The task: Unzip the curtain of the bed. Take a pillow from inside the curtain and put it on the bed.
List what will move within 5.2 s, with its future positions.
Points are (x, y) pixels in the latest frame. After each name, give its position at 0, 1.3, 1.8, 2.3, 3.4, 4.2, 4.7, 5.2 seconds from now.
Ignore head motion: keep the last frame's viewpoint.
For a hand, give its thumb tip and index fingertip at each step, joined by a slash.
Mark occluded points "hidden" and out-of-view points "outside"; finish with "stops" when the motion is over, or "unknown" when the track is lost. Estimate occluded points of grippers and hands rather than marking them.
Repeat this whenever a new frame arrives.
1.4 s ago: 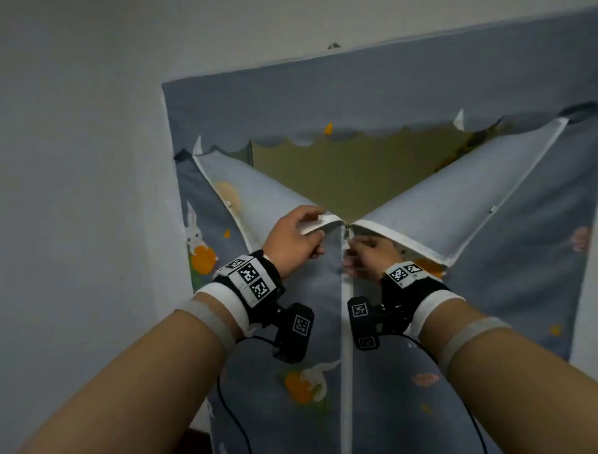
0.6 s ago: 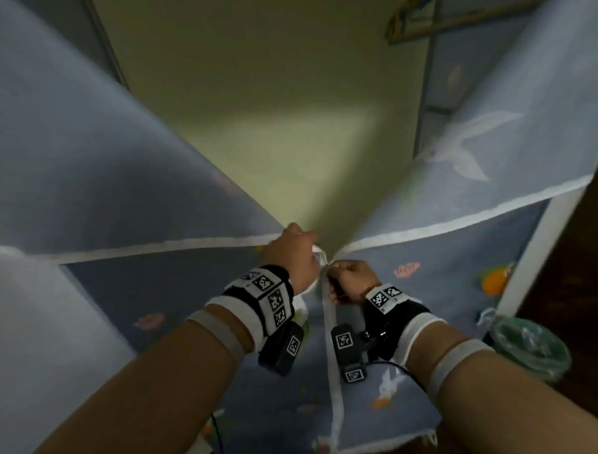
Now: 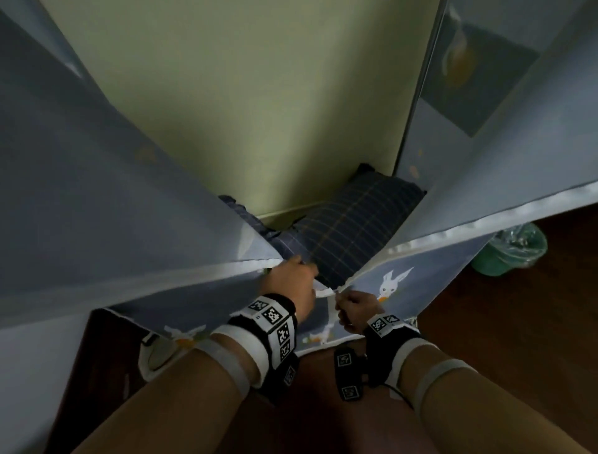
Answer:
blue plaid pillow: (350, 225) (350, 225) (382, 236) (362, 228) (383, 197) hidden hidden hidden
blue rabbit-print curtain panel: (140, 234) (161, 296) (230, 143) (230, 143) (230, 143) (230, 143) hidden hidden
blue rabbit-print curtain panel: (486, 206) (442, 227) (593, 157) (591, 177) (531, 127) stops
left hand: (310, 290)/(315, 274) (284, 318)/(280, 313) (362, 266)/(337, 256) (346, 235)/(325, 214) (333, 202)/(321, 200) unknown
right hand: (337, 295)/(337, 312) (320, 315)/(315, 319) (474, 255)/(490, 244) (410, 271)/(423, 273) (391, 228)/(399, 233) unknown

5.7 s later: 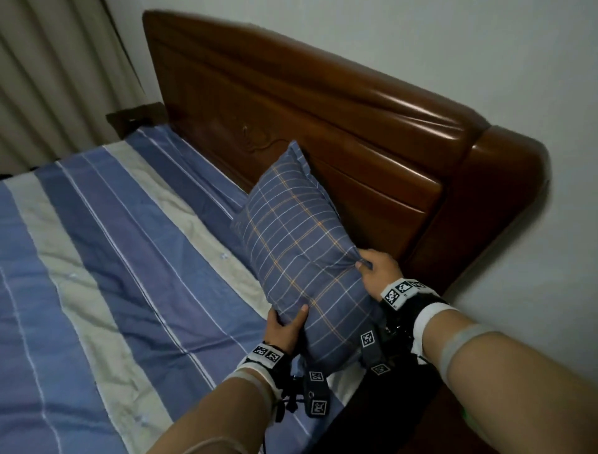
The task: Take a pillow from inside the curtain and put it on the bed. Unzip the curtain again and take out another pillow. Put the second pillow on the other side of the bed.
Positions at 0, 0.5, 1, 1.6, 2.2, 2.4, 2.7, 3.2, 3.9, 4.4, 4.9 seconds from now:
left hand: (309, 304)/(289, 299) (329, 280)/(304, 287) outside unknown
right hand: (359, 265)/(351, 254) (349, 261)/(344, 247) outside unknown

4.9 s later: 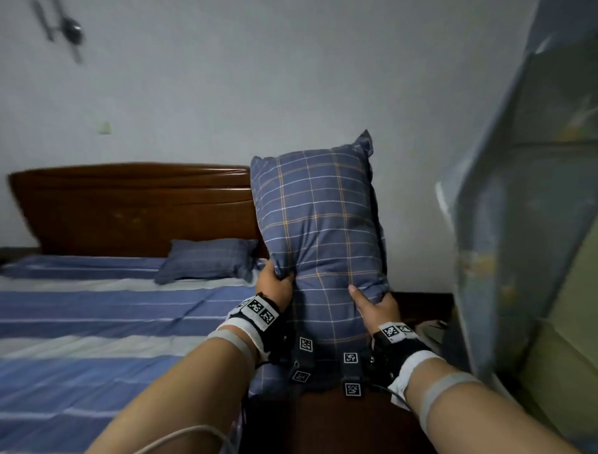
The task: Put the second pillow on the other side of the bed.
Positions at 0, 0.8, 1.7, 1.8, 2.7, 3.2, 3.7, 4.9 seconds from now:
blue plaid pillow: (320, 257) hidden hidden hidden hidden hidden hidden outside

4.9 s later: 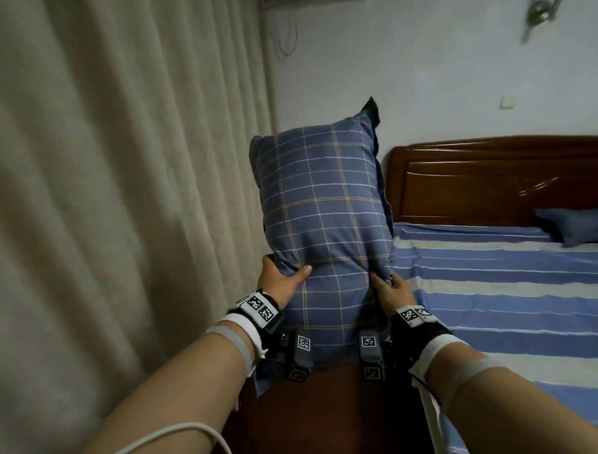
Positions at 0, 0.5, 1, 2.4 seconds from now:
blue plaid pillow: (325, 242) (370, 191) (398, 181) (451, 195)
left hand: (309, 270)/(282, 259) (355, 197)/(348, 194) (382, 186)/(371, 184) (431, 192)/(439, 188)
right hand: (369, 276)/(368, 281) (394, 209)/(393, 214) (417, 192)/(414, 200) (450, 209)/(454, 206)

